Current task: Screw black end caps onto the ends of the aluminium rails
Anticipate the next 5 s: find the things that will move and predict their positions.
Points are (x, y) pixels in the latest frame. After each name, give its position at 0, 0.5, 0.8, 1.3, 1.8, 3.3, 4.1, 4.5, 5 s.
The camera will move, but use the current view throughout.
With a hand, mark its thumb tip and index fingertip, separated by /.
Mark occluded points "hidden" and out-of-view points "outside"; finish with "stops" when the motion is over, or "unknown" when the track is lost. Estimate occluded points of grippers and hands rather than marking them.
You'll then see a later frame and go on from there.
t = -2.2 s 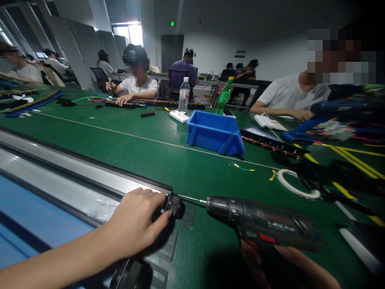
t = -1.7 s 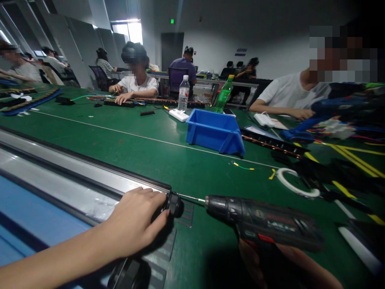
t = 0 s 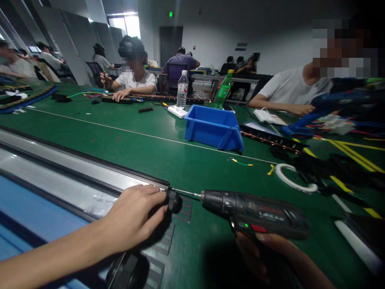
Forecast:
black cordless drill: (253, 215) (250, 214) (256, 210) (265, 207) (289, 227) outside (274, 258) (277, 258) (268, 255)
left hand: (163, 206)/(160, 215) (163, 206)/(158, 213) (162, 209)/(159, 212) (164, 208)/(160, 211) (164, 210)/(160, 207) (163, 211)/(158, 207) (170, 221)/(172, 204) (169, 221)/(173, 207) (168, 224)/(181, 214)
right hand: (254, 232)/(253, 255) (259, 230)/(245, 248) (270, 222)/(257, 241) (269, 219)/(253, 223) (275, 229)/(256, 212) outside (288, 259)/outside (294, 269)/outside (290, 266)/outside

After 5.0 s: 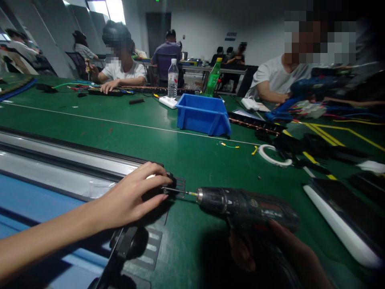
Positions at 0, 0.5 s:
right hand: (264, 216)/(255, 253) (266, 213)/(246, 246)

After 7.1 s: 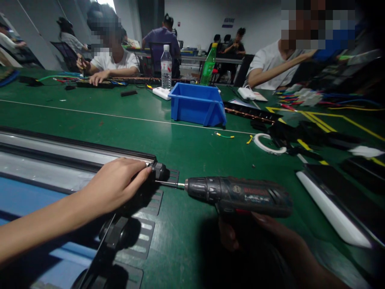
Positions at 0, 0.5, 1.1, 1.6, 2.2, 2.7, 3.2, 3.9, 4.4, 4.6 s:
left hand: (150, 171)/(142, 181) (146, 165)/(139, 175) stops
right hand: (242, 209)/(236, 222) (247, 217)/(236, 239) (246, 222)/(231, 232) (242, 220)/(234, 237) (240, 220)/(232, 236) (238, 220)/(233, 236) (237, 218)/(226, 231) (235, 217)/(232, 236) (235, 217)/(224, 230) (234, 216)/(232, 234)

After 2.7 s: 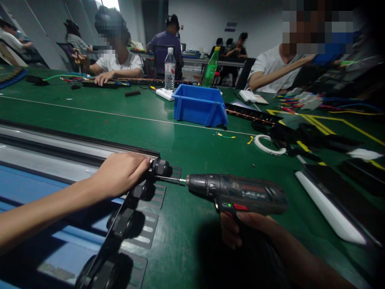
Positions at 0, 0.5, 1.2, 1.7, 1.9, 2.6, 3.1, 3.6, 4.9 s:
black cordless drill: (238, 194) (237, 194) (236, 193) (235, 193) (235, 192) (238, 194) (246, 186) (247, 188) (258, 180)
left hand: (150, 160)/(143, 171) (150, 160)/(143, 171) (150, 160)/(143, 171) (150, 160)/(143, 172) (150, 160)/(143, 171) (149, 158)/(142, 168) (141, 156)/(154, 146) (150, 158)/(163, 163) (148, 160)/(161, 162)
right hand: (239, 212)/(233, 228) (237, 210)/(227, 223) (236, 209)/(233, 227) (236, 210)/(225, 222) (235, 208)/(232, 226) (241, 215)/(230, 231) (258, 198)/(248, 213) (252, 194)/(245, 203) (262, 193)/(251, 186)

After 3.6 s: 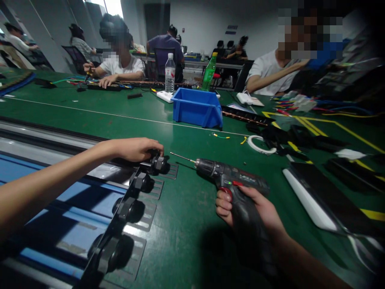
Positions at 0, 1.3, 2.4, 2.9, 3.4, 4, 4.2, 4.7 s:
black cordless drill: (236, 182) (246, 176) stops
black end cap with cable gland: hidden hidden hidden hidden hidden (280, 259) (280, 261) (295, 203)
left hand: (150, 156)/(161, 160) (148, 157)/(160, 159) (148, 143)/(136, 148) stops
right hand: (237, 186)/(231, 193) (246, 186)/(239, 180) unknown

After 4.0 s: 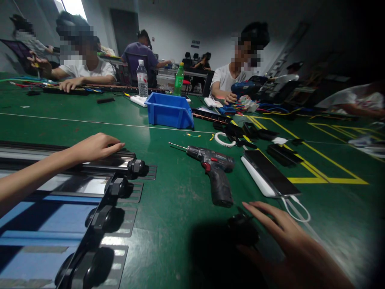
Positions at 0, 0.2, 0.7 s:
black end cap with cable gland: (242, 227) (242, 228) (243, 178)
right hand: (244, 241)/(243, 208) (241, 242)/(235, 215) (234, 186)/(233, 169)

